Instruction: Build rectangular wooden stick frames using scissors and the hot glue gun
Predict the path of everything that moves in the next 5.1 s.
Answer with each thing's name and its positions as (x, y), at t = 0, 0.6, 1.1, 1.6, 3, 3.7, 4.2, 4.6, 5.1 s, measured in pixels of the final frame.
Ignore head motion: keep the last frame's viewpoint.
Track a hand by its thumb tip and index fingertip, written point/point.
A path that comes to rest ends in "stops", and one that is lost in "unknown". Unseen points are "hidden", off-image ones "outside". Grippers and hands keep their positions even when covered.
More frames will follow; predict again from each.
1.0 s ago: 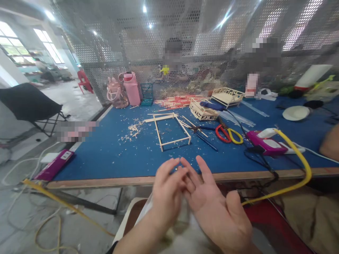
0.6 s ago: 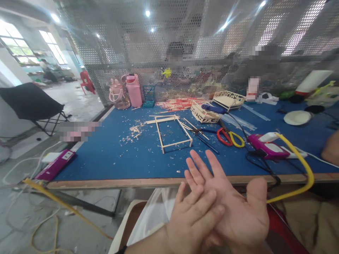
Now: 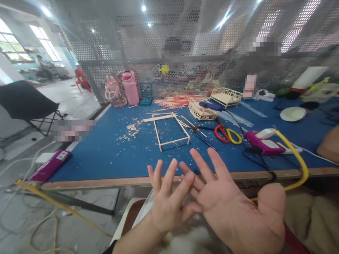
rectangular wooden stick frame: (171, 131) (171, 131) (171, 131) (171, 131) (162, 136) (164, 147) (165, 147) (167, 149) (167, 151)
left hand: (198, 209)/(194, 177) (200, 205)/(201, 187) unknown
right hand: (279, 181)/(213, 147) (249, 174)/(200, 152) (173, 209)/(167, 205) unknown

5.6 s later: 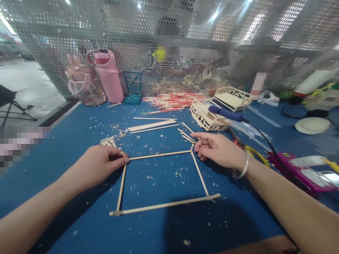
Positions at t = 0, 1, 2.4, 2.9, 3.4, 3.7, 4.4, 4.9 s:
rectangular wooden stick frame: (163, 181) (163, 180) (163, 180) (163, 180) (163, 180) (161, 179) (166, 165) (169, 177)
left hand: (130, 159)/(127, 163) outside unknown
right hand: (200, 151)/(188, 140) outside unknown

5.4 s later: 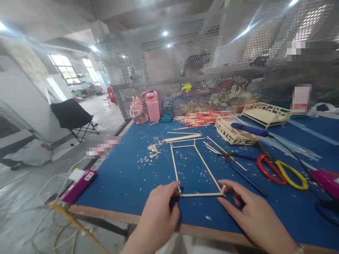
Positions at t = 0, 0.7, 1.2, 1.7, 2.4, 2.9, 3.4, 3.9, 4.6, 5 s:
rectangular wooden stick frame: (193, 168) (196, 164) (194, 164) (193, 167) (193, 165) (190, 176) (192, 166) stops
left hand: (172, 203)/(181, 184) (183, 191)/(182, 184) (180, 192)/(180, 192) unknown
right hand: (222, 196)/(217, 185) (225, 189)/(223, 189) (224, 188)/(222, 194) (223, 191)/(220, 191) (223, 190)/(219, 189) (253, 195)/(243, 195) (239, 190)/(235, 196) (244, 189)/(240, 184) (244, 186)/(236, 184) (236, 182)/(227, 178)

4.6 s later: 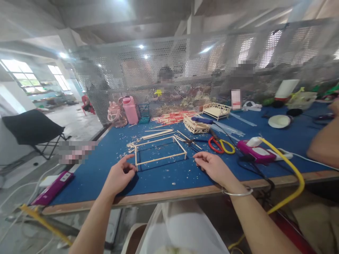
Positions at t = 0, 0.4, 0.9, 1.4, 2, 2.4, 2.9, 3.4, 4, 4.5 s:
left hand: (134, 169)/(134, 156) (136, 170)/(135, 156) (139, 167)/(141, 160) (136, 164)/(137, 158) (137, 154)/(135, 156) (142, 157)/(137, 155) (144, 157)/(138, 156) (144, 157)/(138, 157) (139, 155)/(135, 156) (138, 137)/(139, 143)
right hand: (194, 158)/(192, 160) (192, 159)/(188, 158) (186, 156)/(186, 159) (190, 154)/(183, 150) (186, 142)/(187, 151) (186, 148)/(189, 159) (185, 150)/(187, 159) (184, 150)/(187, 159) (194, 140)/(189, 147) (173, 133)/(175, 133)

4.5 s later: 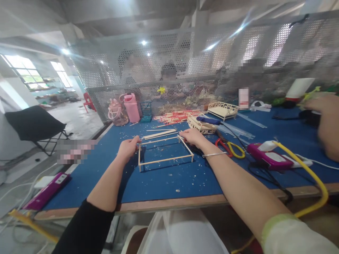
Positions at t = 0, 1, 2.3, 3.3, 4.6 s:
left hand: (140, 136)/(140, 142) (144, 142)/(143, 143) (143, 141)/(143, 143) (139, 174)/(139, 159) (145, 160)/(140, 157)

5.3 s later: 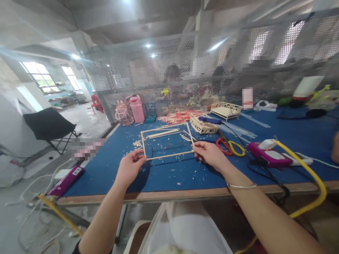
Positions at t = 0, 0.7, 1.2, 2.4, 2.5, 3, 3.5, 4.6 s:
rectangular wooden stick frame: (167, 142) (172, 158) (147, 152) (151, 161) (154, 167) (160, 154) (163, 150) (171, 161)
left hand: (149, 157)/(146, 152) (145, 155)/(143, 153) (167, 154)/(168, 151) (179, 177)/(183, 177) (180, 188)/(190, 188) (149, 145)/(161, 147) (155, 130)/(153, 142) (142, 139)/(145, 135)
right hand: (190, 147)/(191, 150) (189, 146)/(188, 144) (173, 166)/(170, 166) (202, 188)/(198, 186) (186, 158)/(182, 158) (167, 135)/(170, 140) (168, 137)/(171, 142) (178, 138)/(178, 142)

